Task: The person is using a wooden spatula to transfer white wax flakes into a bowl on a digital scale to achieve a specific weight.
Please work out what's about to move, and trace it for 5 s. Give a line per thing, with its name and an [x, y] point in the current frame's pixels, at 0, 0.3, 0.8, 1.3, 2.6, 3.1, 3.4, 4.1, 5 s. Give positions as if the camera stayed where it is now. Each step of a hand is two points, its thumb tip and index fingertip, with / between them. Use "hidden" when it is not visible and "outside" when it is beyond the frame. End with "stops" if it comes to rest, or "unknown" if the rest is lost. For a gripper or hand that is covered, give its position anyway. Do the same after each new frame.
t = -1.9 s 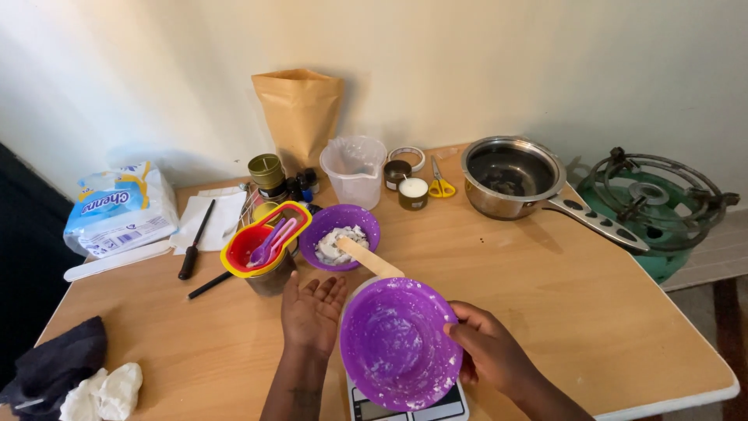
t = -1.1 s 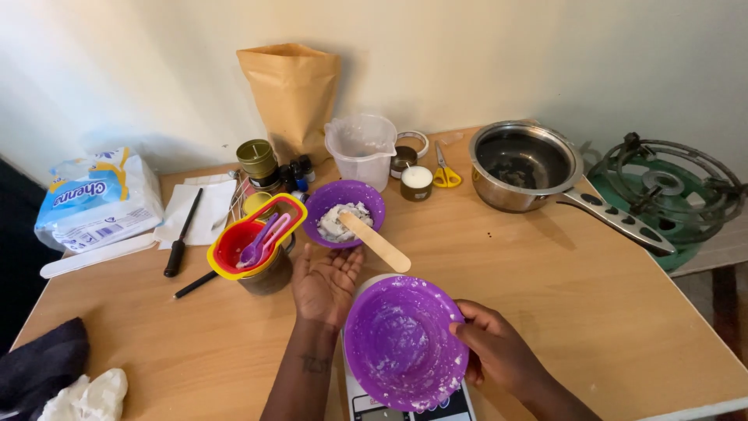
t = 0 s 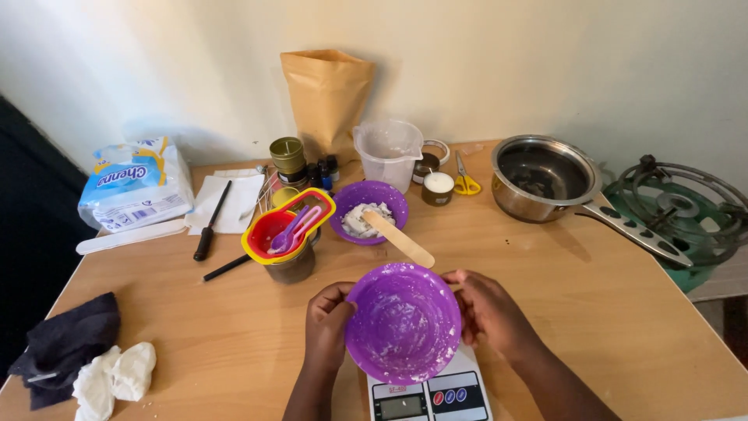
purple bowl with wax residue: [402, 323] [400, 318] [401, 309] [411, 303] [403, 278] stops
wooden spatula: [399, 239] [399, 239] [410, 224] [414, 218] stops
left hand: [351, 310]/[368, 297] [348, 308]/[362, 295] [349, 305]/[363, 289] [362, 307]/[371, 289] [304, 314]/[334, 297] [321, 323]/[339, 302] [344, 342]/[349, 313] [343, 344]/[356, 320] [396, 373]/[397, 369]
right hand: [462, 272]/[433, 286] [437, 238]/[435, 263] [460, 224]/[448, 229] [475, 230]/[476, 214] [463, 278]/[457, 278] [469, 312]/[460, 318] [436, 376]/[426, 362] [430, 380]/[438, 387] [470, 335]/[454, 332]

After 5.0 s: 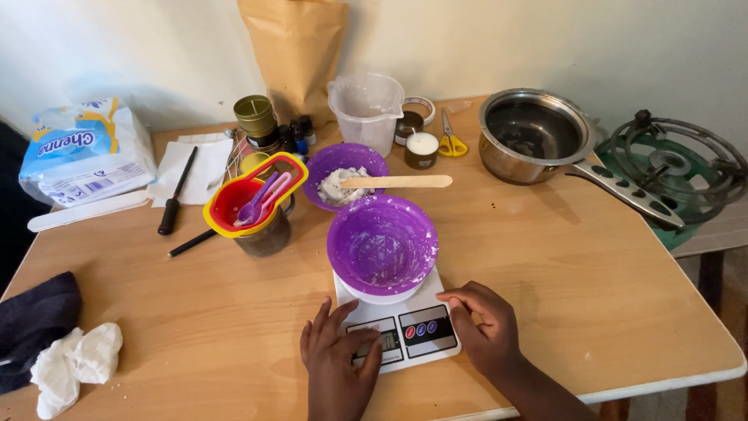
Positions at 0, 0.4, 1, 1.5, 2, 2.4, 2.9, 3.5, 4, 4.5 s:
left hand: [378, 342]/[379, 338] [327, 319]/[326, 315] [359, 182]/[336, 199] [326, 197]/[333, 208] [319, 247]/[328, 238] [305, 247]/[327, 246] [310, 246]/[333, 256] [319, 244]/[334, 252] [324, 243]/[337, 265] [310, 238]/[334, 265]
right hand: [453, 302]/[437, 300] [456, 302]/[438, 300] [463, 300]/[447, 297] [458, 304]/[445, 302] [457, 308]/[444, 310] [446, 334]/[433, 331] [449, 333]/[436, 326] [444, 226]/[431, 228] [440, 226]/[429, 219] [452, 219]/[435, 222]

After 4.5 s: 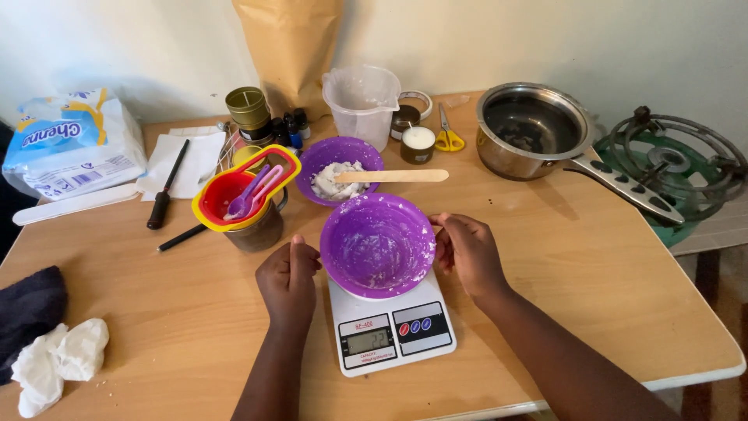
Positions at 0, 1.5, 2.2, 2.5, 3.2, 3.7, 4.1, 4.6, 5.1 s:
left hand: [296, 236]/[321, 263] [304, 234]/[321, 251] [306, 238]/[308, 273] [306, 240]/[313, 274] [306, 239]/[310, 274] [306, 238]/[310, 275] [306, 238]/[313, 274] [304, 239]/[314, 272] [302, 242]/[325, 247]
right hand: [444, 217]/[427, 220] [422, 235]/[412, 225] [413, 347]/[400, 330] [406, 353]/[396, 328] [436, 342]/[423, 325] [431, 345]/[420, 325] [430, 344]/[420, 322] [425, 349]/[413, 329] [404, 259]/[377, 250]

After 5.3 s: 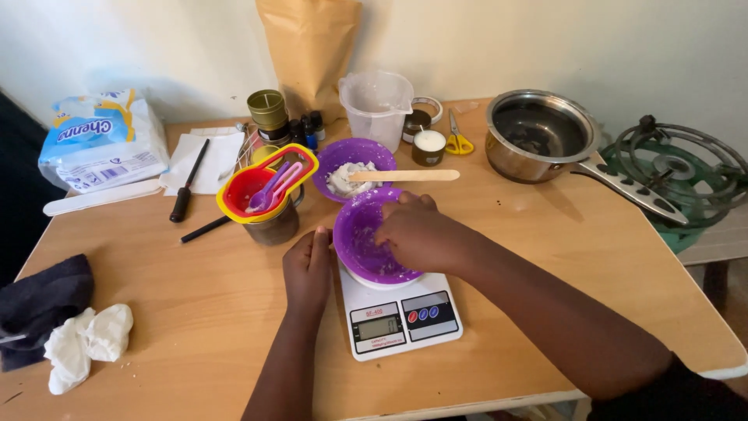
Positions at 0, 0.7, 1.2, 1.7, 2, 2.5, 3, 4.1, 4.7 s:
wooden spatula: [403, 175] [403, 175] [403, 175] [403, 175] [403, 175] [394, 165] [401, 139] [402, 163] [425, 147]
left hand: [322, 227]/[343, 233] [320, 227]/[343, 234] [317, 225]/[342, 231] [329, 210]/[333, 216] [325, 187]/[331, 195] [325, 189]/[323, 182] [323, 188]/[320, 182] [329, 187]/[318, 178] [326, 187]/[315, 178]
right hand: [391, 239]/[382, 248] [397, 202]/[373, 208] [490, 187]/[473, 189] [470, 181]/[459, 179] [454, 200]/[444, 212] [433, 150]/[433, 140] [436, 109]/[416, 113] [434, 146]/[416, 151] [470, 113]/[448, 121]

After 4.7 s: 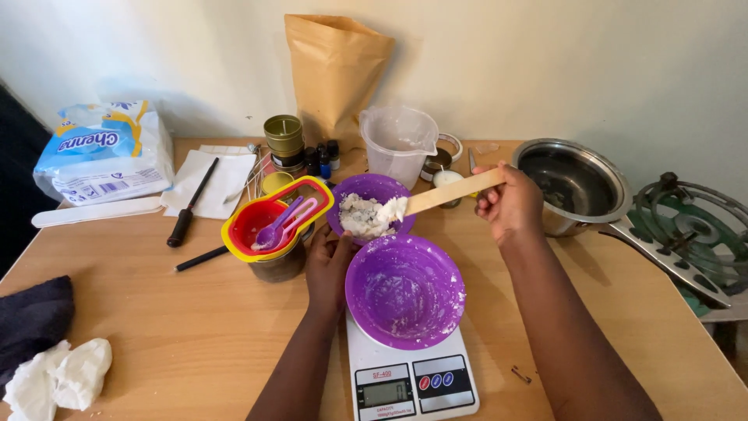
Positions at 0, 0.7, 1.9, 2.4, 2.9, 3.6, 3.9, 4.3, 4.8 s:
wooden spatula: [449, 192] [442, 236] [438, 193] [438, 186] [432, 193] stops
mug with nested colorful measuring cups: [277, 229] [277, 229] [277, 229] [277, 229] [277, 229] [277, 229] [266, 228] [221, 228] [201, 231]
left hand: [344, 231]/[332, 217] [349, 231]/[338, 218] [357, 232]/[342, 216] [356, 232]/[340, 216] [356, 231]/[340, 215] [337, 236]/[320, 224] [324, 237]/[308, 223] [273, 232]/[273, 223] [306, 239]/[279, 229]
right hand: [501, 164]/[477, 169] [457, 188]/[437, 211] [464, 172]/[445, 175] [470, 168]/[450, 169] [462, 176]/[444, 179] [454, 182]/[442, 181] stops

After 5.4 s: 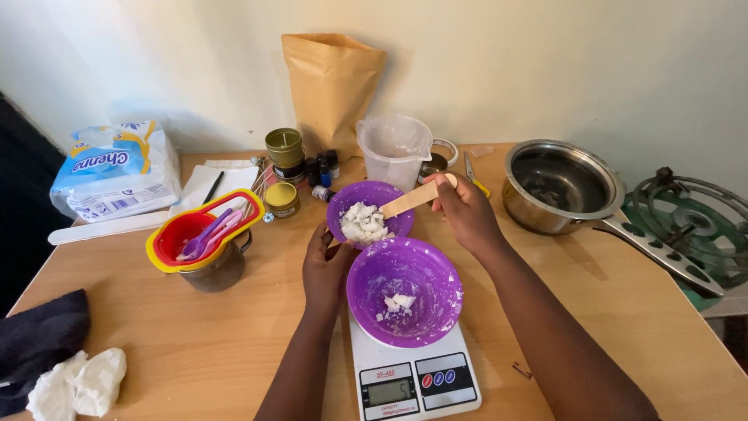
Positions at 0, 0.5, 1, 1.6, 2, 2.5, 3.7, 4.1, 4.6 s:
wooden spatula: [417, 196] [424, 198] [425, 205] [420, 214] [427, 209] [463, 196] [446, 190] [426, 206] [419, 215]
right hand: [442, 180]/[425, 182] [449, 177]/[432, 181] [458, 183]/[440, 188] [450, 200]/[429, 204] [459, 199]/[439, 199] [500, 166]/[476, 173] [483, 171]/[463, 172] [448, 193]/[434, 193] [442, 204]/[430, 203]

